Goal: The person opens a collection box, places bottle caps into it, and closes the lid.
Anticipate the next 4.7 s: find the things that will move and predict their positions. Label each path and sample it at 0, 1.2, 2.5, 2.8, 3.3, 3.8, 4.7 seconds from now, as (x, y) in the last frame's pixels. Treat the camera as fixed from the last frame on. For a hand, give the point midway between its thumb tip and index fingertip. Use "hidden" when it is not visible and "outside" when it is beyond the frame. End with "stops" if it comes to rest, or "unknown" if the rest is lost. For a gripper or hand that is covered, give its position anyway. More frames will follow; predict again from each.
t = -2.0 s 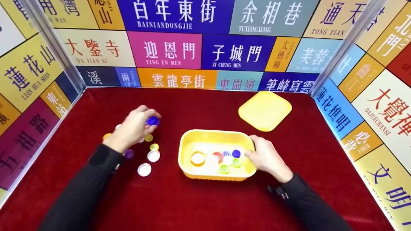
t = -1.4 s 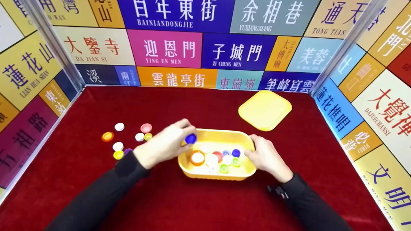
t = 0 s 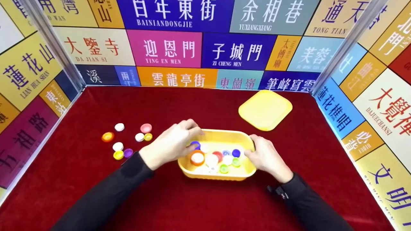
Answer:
pink bottle cap: (146, 128) hidden (174, 129) (192, 145) (203, 167) stops
left hand: (205, 138) (161, 121) (187, 126) (204, 144) (215, 158) (214, 156) (198, 134)

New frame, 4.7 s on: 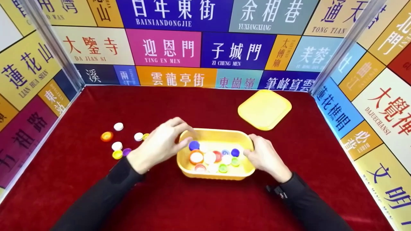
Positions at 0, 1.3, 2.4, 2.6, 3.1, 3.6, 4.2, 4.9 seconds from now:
small white bottle cap: (118, 126) (119, 126) (153, 122) (169, 129) (190, 155) (190, 161) (191, 168) (191, 168)
left hand: (197, 134) (129, 123) (164, 121) (180, 128) (201, 154) (203, 157) (204, 152) (176, 124)

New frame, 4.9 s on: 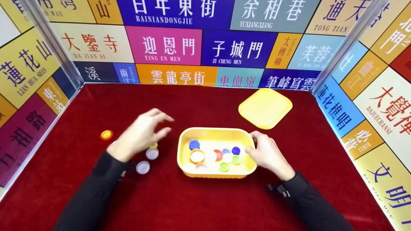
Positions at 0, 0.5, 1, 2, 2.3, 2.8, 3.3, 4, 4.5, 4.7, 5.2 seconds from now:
small white bottle cap: (139, 135) (139, 135) (139, 135) (184, 139) (190, 153) (188, 157) (186, 161) stops
left hand: (176, 123) (151, 132) (146, 133) (192, 138) (200, 152) (200, 153) (199, 149) (167, 124) (156, 136) (156, 135) (155, 131)

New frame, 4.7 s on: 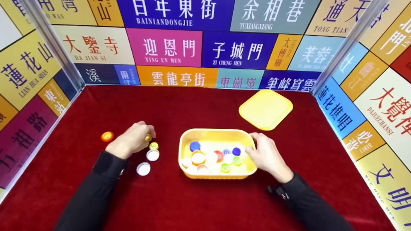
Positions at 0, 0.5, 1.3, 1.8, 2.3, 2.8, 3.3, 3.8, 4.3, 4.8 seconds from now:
small yellow bottle cap: (148, 137) (148, 135) (187, 142) (188, 149) stops
small yellow bottle cap: (153, 146) (153, 146) (153, 146) (153, 146) hidden hidden hidden (155, 142) (171, 132) (188, 151)
left hand: (156, 137) (156, 133) (196, 141) (199, 148) (196, 145) (185, 132) (165, 140) (163, 141) (181, 132) (199, 150)

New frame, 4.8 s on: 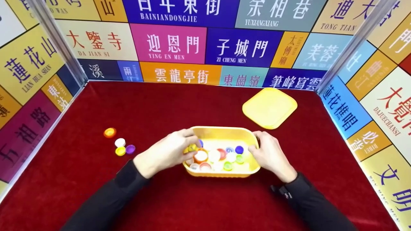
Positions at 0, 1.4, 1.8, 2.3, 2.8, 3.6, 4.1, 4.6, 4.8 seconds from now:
small amber-yellow bottle cap: (110, 132) (110, 132) (110, 132) (110, 131) (111, 132) (139, 122) (195, 137) (207, 153) (211, 159)
left hand: (202, 148) (189, 133) (150, 119) (118, 128) (118, 131) (146, 122) (200, 139) (224, 148) (224, 148)

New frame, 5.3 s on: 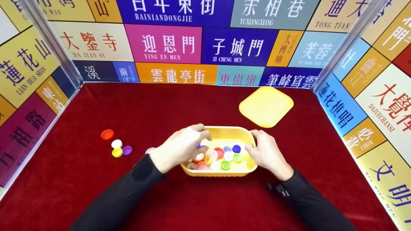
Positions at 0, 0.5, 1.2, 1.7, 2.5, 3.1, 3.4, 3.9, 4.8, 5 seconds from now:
red bottle cap: (107, 134) (107, 134) (108, 133) (108, 132) (116, 126) (162, 129) (196, 136) (211, 143) stops
left hand: (213, 142) (184, 128) (131, 123) (122, 131) (127, 123) (173, 125) (204, 136) (218, 140) (200, 133) (183, 126)

